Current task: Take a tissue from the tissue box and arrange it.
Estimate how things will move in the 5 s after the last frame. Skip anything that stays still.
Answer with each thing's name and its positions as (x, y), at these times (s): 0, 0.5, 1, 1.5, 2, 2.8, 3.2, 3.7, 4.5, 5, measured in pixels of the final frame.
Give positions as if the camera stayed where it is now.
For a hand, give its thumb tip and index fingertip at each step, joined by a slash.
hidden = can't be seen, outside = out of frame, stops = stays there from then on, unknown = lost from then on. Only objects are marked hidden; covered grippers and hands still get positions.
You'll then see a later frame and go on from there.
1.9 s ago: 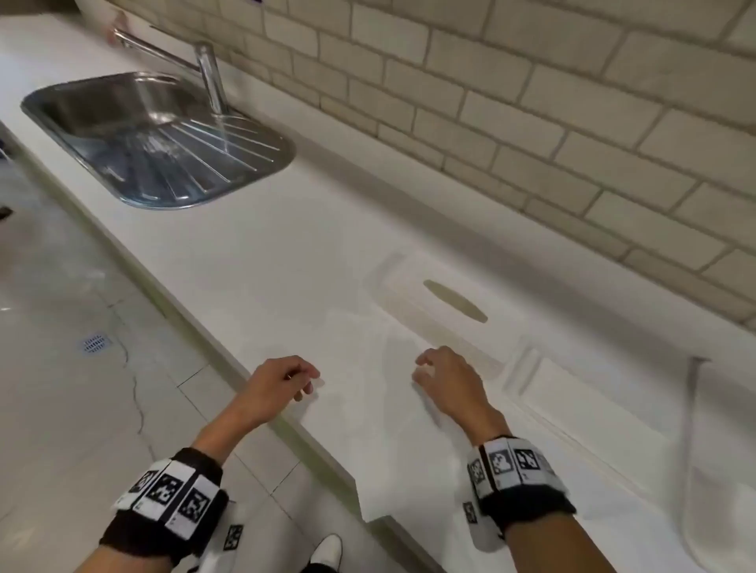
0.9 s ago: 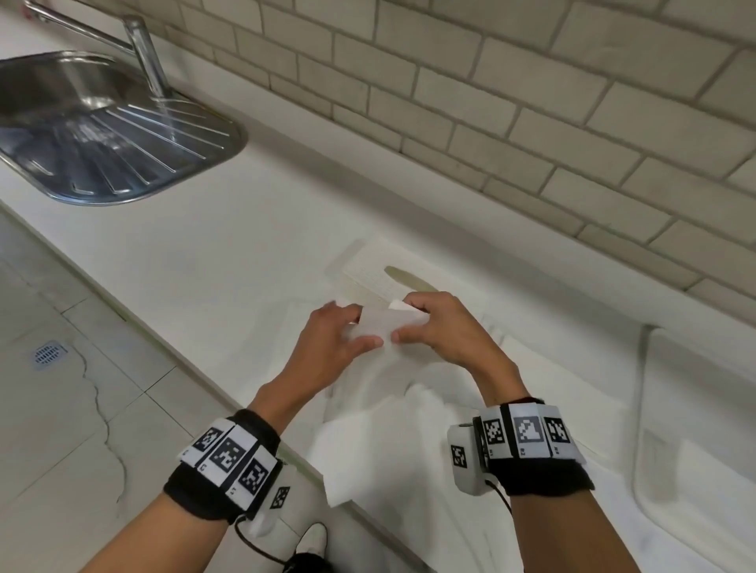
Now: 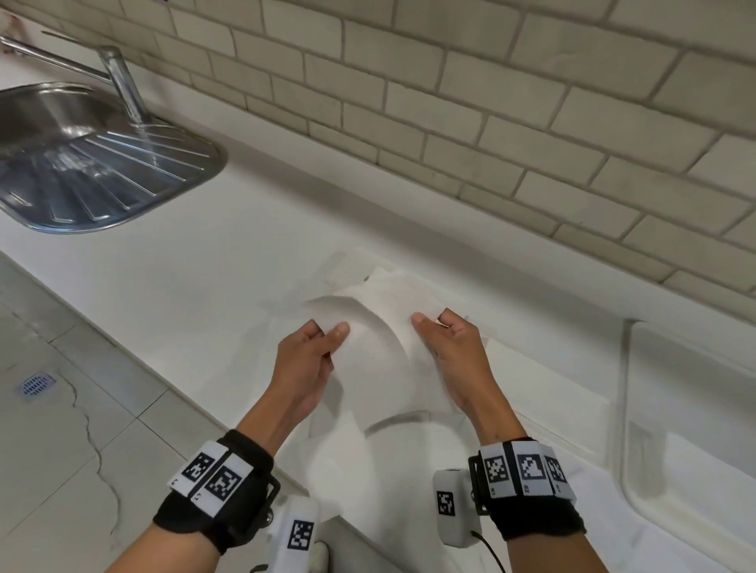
bunch of white tissues: (380, 348) (376, 332) (353, 347) (258, 337) (267, 339) (329, 340) (325, 345) (375, 382) (389, 357) (383, 376)
left hand: (346, 326)/(349, 319) (354, 310)/(354, 303) (339, 323)/(325, 306) (247, 317)/(244, 315) (255, 318)/(257, 312) (319, 319)/(320, 306) (319, 323)/(317, 312) (354, 343)/(358, 328) (383, 365)/(384, 338) (382, 376)/(375, 343)
right hand: (413, 313)/(407, 323) (435, 302)/(414, 316) (368, 311)/(366, 298) (298, 367)/(336, 352) (364, 331)/(368, 315) (390, 382)/(398, 374) (379, 449)/(386, 424) (400, 361)/(403, 350) (393, 369)/(400, 345) (389, 375)/(397, 350)

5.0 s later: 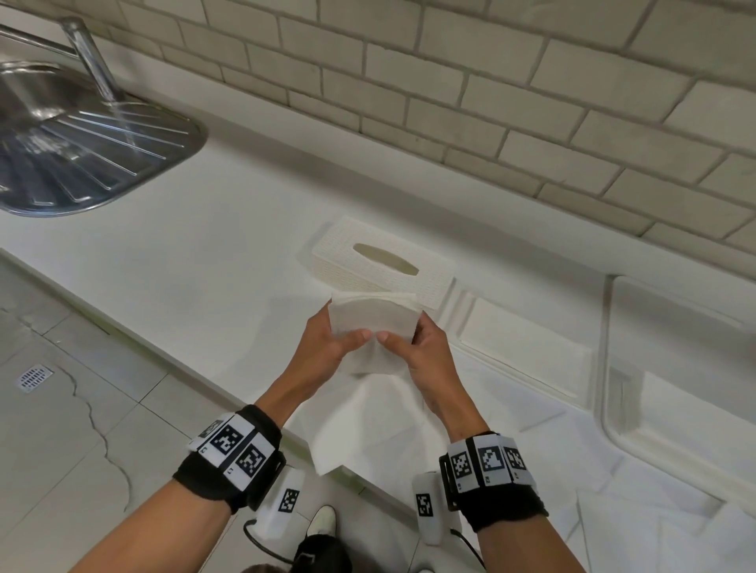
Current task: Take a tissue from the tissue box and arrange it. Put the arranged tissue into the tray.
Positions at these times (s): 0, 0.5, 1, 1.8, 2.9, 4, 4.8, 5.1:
bunch of white tissues: (374, 331) (376, 327) (383, 337) (359, 354) (539, 300) (545, 346) stops
bunch of white tissues: hidden hidden hidden (376, 405) (376, 405) (376, 405) (391, 387) (360, 353)
left hand: (373, 331)/(366, 301) (372, 333)/(360, 300) (384, 328)/(384, 316) (320, 358)/(327, 338) (474, 282)/(474, 275) (452, 278)/(454, 256) (389, 382)/(394, 360) (368, 334)/(367, 333)
right hand: (380, 330)/(388, 307) (383, 330)/(385, 311) (395, 319)/(392, 315) (394, 368)/(396, 354) (584, 324)/(595, 307) (518, 343)/(517, 328) (392, 370)/(387, 352) (480, 372)/(481, 356)

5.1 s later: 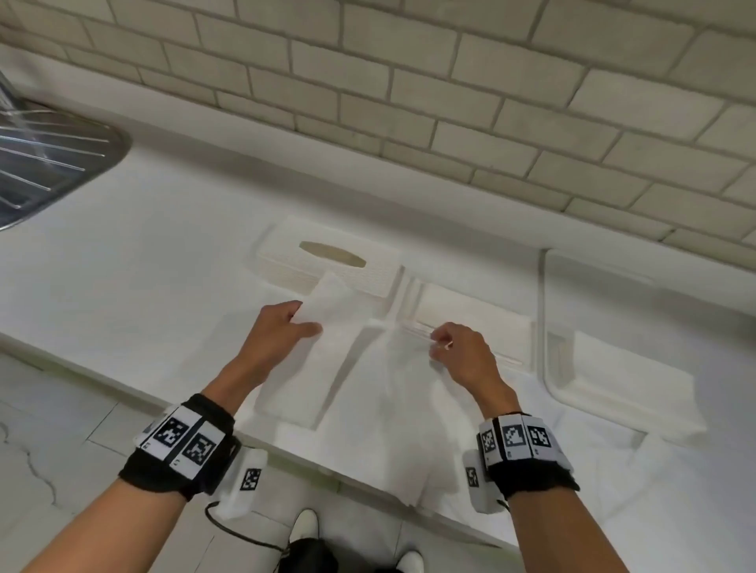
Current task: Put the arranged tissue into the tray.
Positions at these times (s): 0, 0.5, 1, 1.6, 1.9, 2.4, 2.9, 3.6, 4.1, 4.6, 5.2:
bunch of white tissues: (317, 350) (337, 343) (385, 355) (351, 345) (335, 323) (419, 379) (389, 354) (435, 358) (437, 343) stops
left hand: (320, 328)/(318, 327) (335, 324)/(342, 325) (374, 307)/(394, 318) (347, 323)/(354, 315) (331, 302)/(336, 289) (424, 341)/(425, 329) (390, 331)/(390, 315) (425, 315)/(439, 313) (441, 338)/(439, 312) (418, 339)/(415, 314) (418, 341)/(423, 319)
right hand: (432, 351)/(431, 336) (432, 371)/(433, 362) (407, 301)/(406, 295) (421, 370)/(424, 363) (458, 314)/(460, 311) (455, 336)/(457, 336) (457, 440)/(443, 416) (478, 322)/(485, 328) (449, 339)/(450, 326) (430, 343)/(432, 326) (439, 335)/(440, 324)

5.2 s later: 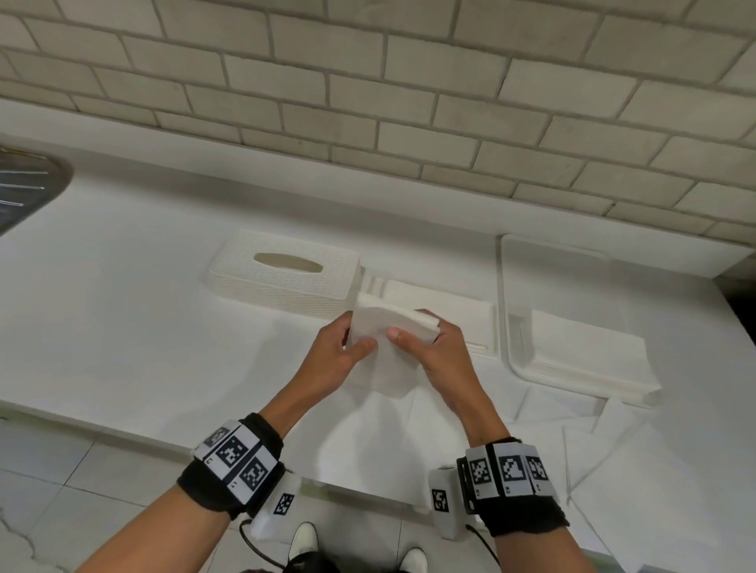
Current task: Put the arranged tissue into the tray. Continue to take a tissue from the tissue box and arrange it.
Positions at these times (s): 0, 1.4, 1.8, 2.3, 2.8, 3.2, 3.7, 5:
bunch of white tissues: (389, 340) (365, 351) (363, 348) (412, 325) (442, 300) (441, 304) (446, 309) (446, 309)
bunch of white tissues: hidden hidden hidden hidden hidden hidden (443, 431) (444, 387)
left hand: (375, 337)/(377, 316) (322, 353)/(326, 338) (317, 350)/(320, 333) (363, 312)/(366, 299) (396, 291)/(394, 280) (394, 296)/(385, 271) (405, 318)/(407, 301) (443, 375)/(447, 367)
right hand: (391, 329)/(392, 318) (402, 364)/(400, 352) (405, 359)/(403, 345) (456, 336)/(465, 327) (481, 309)/(493, 302) (484, 318)/(497, 304) (444, 422)/(449, 396) (521, 462)/(517, 429)

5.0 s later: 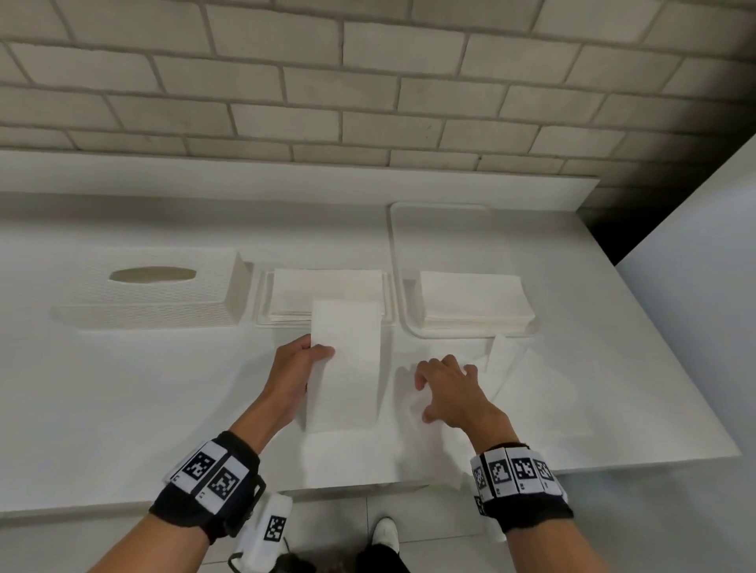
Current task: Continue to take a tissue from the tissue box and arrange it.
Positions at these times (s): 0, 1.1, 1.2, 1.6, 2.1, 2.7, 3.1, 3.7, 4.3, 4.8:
bunch of white tissues: (345, 365) (352, 369) (346, 371) (352, 372) (385, 365) (380, 334) (376, 336) (351, 343) (340, 356) (334, 304)
left hand: (333, 354)/(338, 346) (349, 345)/(354, 330) (344, 347)/(350, 332) (349, 348)/(356, 336) (384, 335)/(398, 327) (378, 328)/(374, 306) (363, 333)/(364, 314) (322, 338)/(322, 321) (301, 362)/(303, 346) (289, 308)/(290, 301)
right hand: (425, 415)/(419, 386) (442, 382)/(454, 343) (441, 382)/(452, 345) (448, 375)/(450, 349) (416, 322)/(411, 321) (399, 328)/(395, 320) (388, 330)/(390, 311) (394, 335)/(388, 325) (382, 361)/(378, 351) (386, 305)/(389, 288)

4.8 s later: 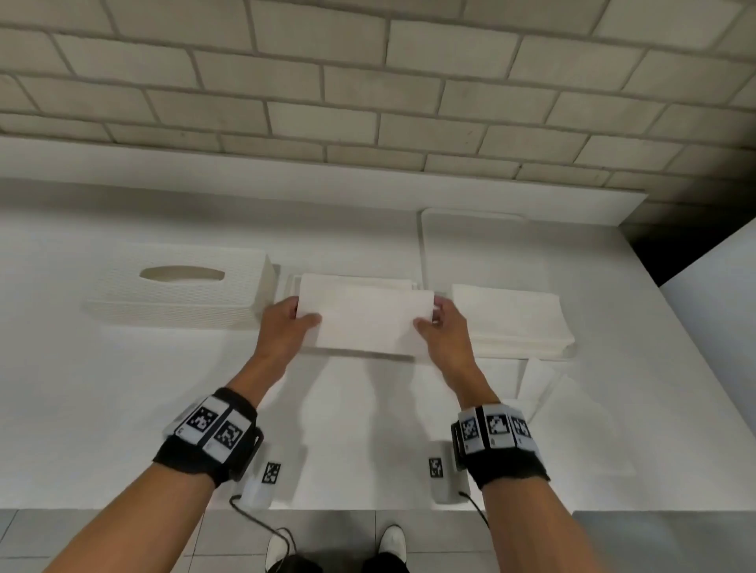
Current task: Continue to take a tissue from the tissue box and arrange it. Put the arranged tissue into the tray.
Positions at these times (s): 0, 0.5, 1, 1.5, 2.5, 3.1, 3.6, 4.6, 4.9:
bunch of white tissues: (365, 317) (359, 293) (367, 301) stops
bunch of white tissues: (576, 435) (576, 435) (576, 435) (576, 435) (532, 390) (521, 364) (524, 345) (511, 370) (513, 366)
left hand: (318, 318)/(319, 310) (315, 290)/(313, 281) (352, 276)/(343, 248) (503, 359)/(515, 348) (535, 362)/(534, 349) (510, 324)/(509, 315) (504, 315)/(507, 314) (503, 335)/(503, 343) (496, 332)/(502, 344)
right hand: (418, 320)/(421, 302) (406, 295)/(413, 277) (442, 297)/(450, 282) (585, 424)/(613, 402) (605, 386)/(601, 377) (592, 361)/(562, 384) (608, 359)/(597, 355) (577, 434)/(618, 436) (590, 428)/(602, 414)

